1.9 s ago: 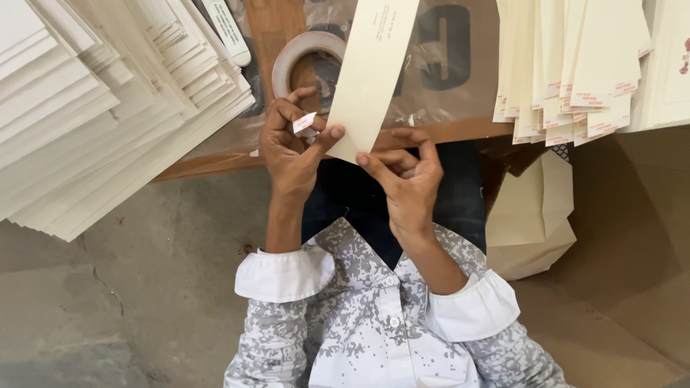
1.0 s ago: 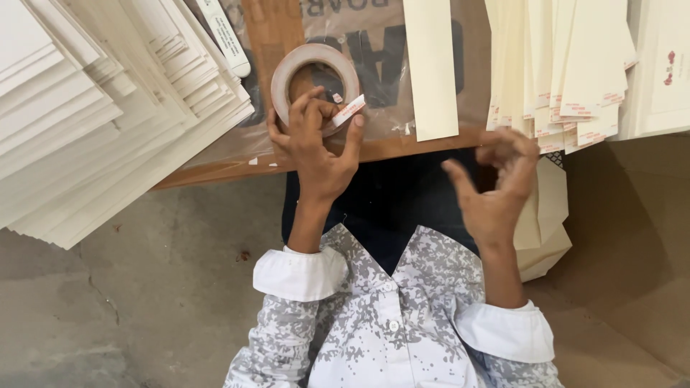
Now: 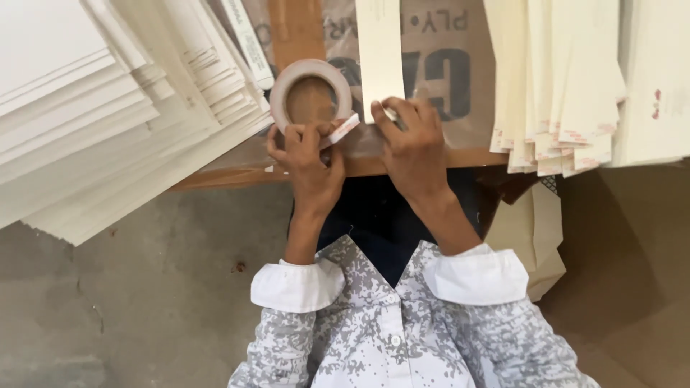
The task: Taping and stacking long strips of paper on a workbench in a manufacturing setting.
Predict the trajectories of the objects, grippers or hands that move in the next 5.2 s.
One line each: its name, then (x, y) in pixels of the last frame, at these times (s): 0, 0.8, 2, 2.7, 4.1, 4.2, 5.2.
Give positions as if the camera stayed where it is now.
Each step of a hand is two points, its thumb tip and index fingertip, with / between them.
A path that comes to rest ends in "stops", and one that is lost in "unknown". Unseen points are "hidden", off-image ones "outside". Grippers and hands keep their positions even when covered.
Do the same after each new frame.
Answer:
single cream paper strip: (381, 48) (345, 47) (345, 47) (345, 47) (363, 60) (365, 52) outside
roll of double-sided tape: (310, 100) (291, 95) (297, 79) (292, 81) (306, 83) (307, 81) (315, 77)
left hand: (336, 143)/(329, 129) (336, 127)/(334, 126) (340, 110)/(332, 111) (337, 112)/(329, 115) (346, 127)/(339, 126) (347, 129)/(340, 127) (345, 131)/(347, 120)
right hand: (391, 129)/(375, 101) (366, 134)/(374, 134) (383, 106)/(391, 104) (378, 108)/(387, 109) (361, 152)/(353, 113) (362, 152)/(353, 112) (362, 104)/(413, 73)

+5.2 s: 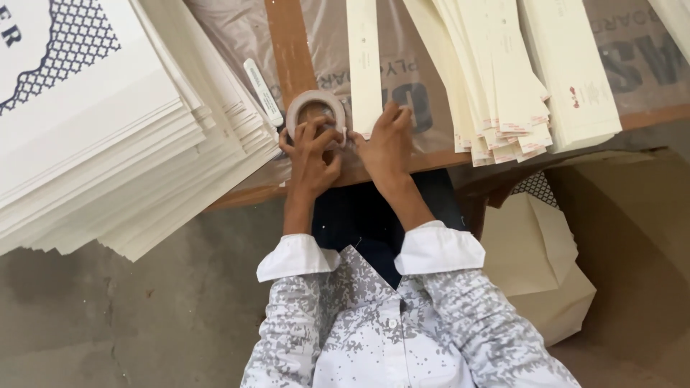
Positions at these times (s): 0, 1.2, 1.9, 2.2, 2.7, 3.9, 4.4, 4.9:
single cream paper strip: (364, 59) (378, 60) (417, 103) (462, 83) (479, 65) hidden hidden hidden
stack of taped cream paper strips: (487, 67) (487, 67) (487, 67) (487, 67) (487, 67) (453, 57) (454, 65) (452, 64)
left hand: (341, 153)/(341, 145) (337, 136)/(321, 131) (388, 128)/(399, 127) (449, 91)/(450, 86) (464, 57)/(423, 30) (468, 75)/(431, 79) (456, 68)/(432, 83) (445, 77)/(447, 75)
right hand: (352, 133)/(385, 106) (380, 130)/(390, 123) (451, 170)/(453, 161) (478, 181)/(480, 178) (480, 82)/(513, 63) (454, 73)/(494, 51) (437, 58)/(477, 78) (440, 52)/(456, 77)

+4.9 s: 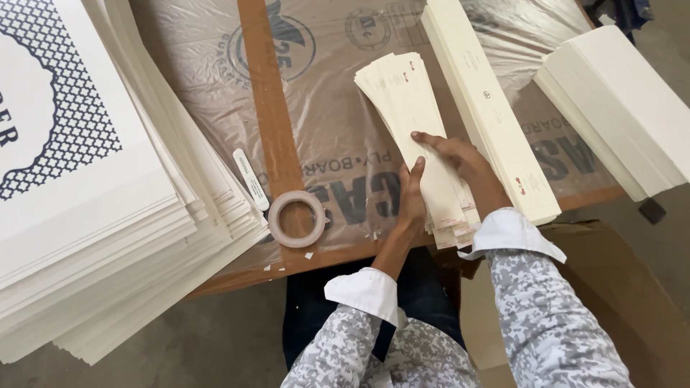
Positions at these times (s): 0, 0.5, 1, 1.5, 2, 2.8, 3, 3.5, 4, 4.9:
stack of taped cream paper strips: (424, 149) (422, 150) (421, 148) (419, 147) (420, 145) (398, 134) (391, 162) (400, 151) (402, 156) (422, 152)
left hand: (419, 161)/(420, 155) (414, 164)/(419, 161) (408, 167)/(414, 163) (409, 166)/(409, 163) (406, 170)/(412, 166) (374, 176)/(381, 111) (356, 192)/(362, 136) (351, 195)/(364, 131) (354, 183)/(363, 135) (367, 181)/(366, 126)
right hand: (412, 137)/(427, 155) (409, 139)/(416, 152) (401, 149)/(418, 142) (402, 151)/(431, 143) (401, 153)/(428, 147) (394, 173)/(399, 123) (392, 197)/(395, 142) (393, 194)/(396, 129) (398, 192)/(404, 139) (396, 191)/(402, 124)

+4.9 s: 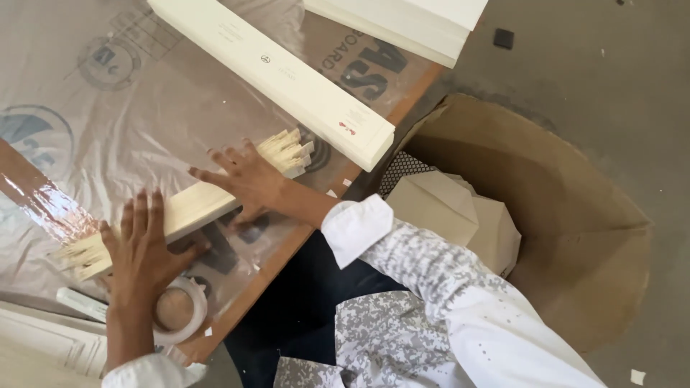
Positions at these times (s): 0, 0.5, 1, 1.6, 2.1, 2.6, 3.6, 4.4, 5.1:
stack of taped cream paper strips: (192, 207) (197, 212) (215, 216) (186, 222) (193, 211) (194, 226) (202, 216) (191, 224) (185, 217)
left hand: (200, 242)/(152, 195) (183, 242)/(152, 214) (188, 257)/(133, 224) (125, 279)/(30, 267) (150, 267)/(46, 252) (140, 274)/(44, 253) (112, 259)/(80, 251) (84, 285)/(45, 261) (189, 256)/(102, 217)
right hand: (238, 228)/(188, 168) (239, 210)/(218, 176) (269, 211)/(252, 161) (272, 185)/(288, 131) (264, 209)/(267, 136) (269, 183)/(270, 139) (284, 192)/(268, 152) (271, 171)/(269, 130) (271, 189)/(254, 143)

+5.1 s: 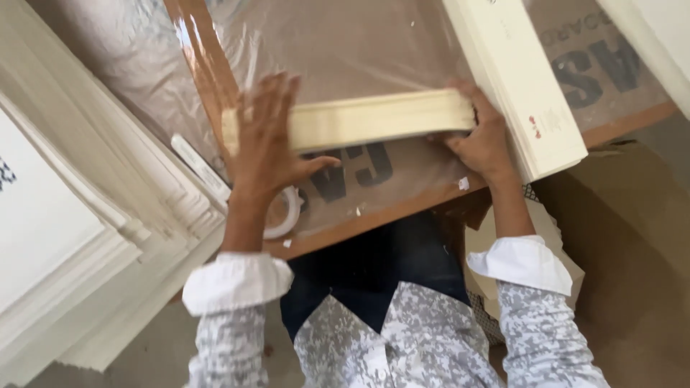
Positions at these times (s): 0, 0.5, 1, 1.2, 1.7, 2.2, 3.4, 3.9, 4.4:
stack of taped cream paper strips: (348, 121) (337, 119) (307, 126) (298, 129) (285, 131) (263, 125) (325, 137) (384, 143) (383, 140)
left hand: (333, 159)/(290, 80) (332, 157)/(316, 94) (329, 163)/(308, 98) (329, 164)/(303, 99) (318, 167)/(293, 95) (314, 163)/(291, 87) (385, 170)/(380, 120) (397, 169)/(409, 114) (294, 110)/(266, 80)
right hand: (431, 138)/(451, 83) (501, 99)/(471, 78) (477, 104)/(433, 82) (465, 107)/(436, 85) (464, 124)/(446, 95) (410, 141)/(402, 107) (413, 167)/(416, 127) (457, 172)/(478, 126) (461, 175)/(467, 136)

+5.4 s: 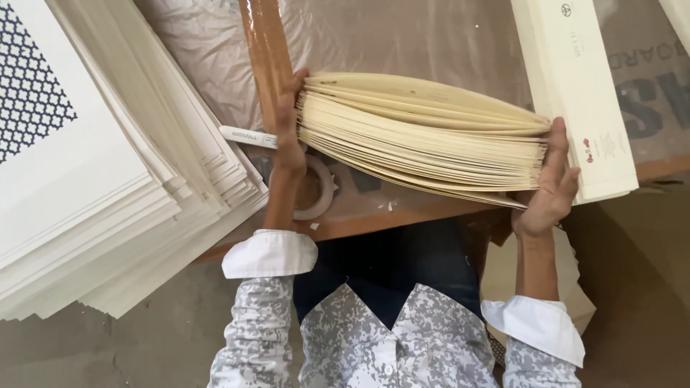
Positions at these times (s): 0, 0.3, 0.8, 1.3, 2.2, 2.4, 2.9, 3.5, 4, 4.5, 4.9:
stack of taped cream paper strips: (420, 138) (419, 144) (419, 132) (411, 125) (419, 123) (418, 137) (419, 118) (413, 121) (411, 142) stops
left hand: (280, 102)/(307, 72) (297, 83)/(314, 86) (336, 148)/(324, 92) (337, 149)/(312, 81) (341, 146)/(294, 72) (341, 157)/(302, 74) (345, 142)/(304, 78) (340, 140)/(290, 69) (344, 143)/(294, 78) (343, 142)/(290, 81) (319, 118)/(290, 88)
right hand: (581, 170)/(555, 119) (527, 149)/(535, 121) (454, 160)/(464, 123) (450, 158)/(490, 116) (475, 158)/(549, 104) (480, 170)/(549, 98) (481, 153)/(544, 95) (477, 159)/(542, 100) (511, 153)/(545, 102) (555, 134)/(550, 103) (580, 133)/(546, 96)

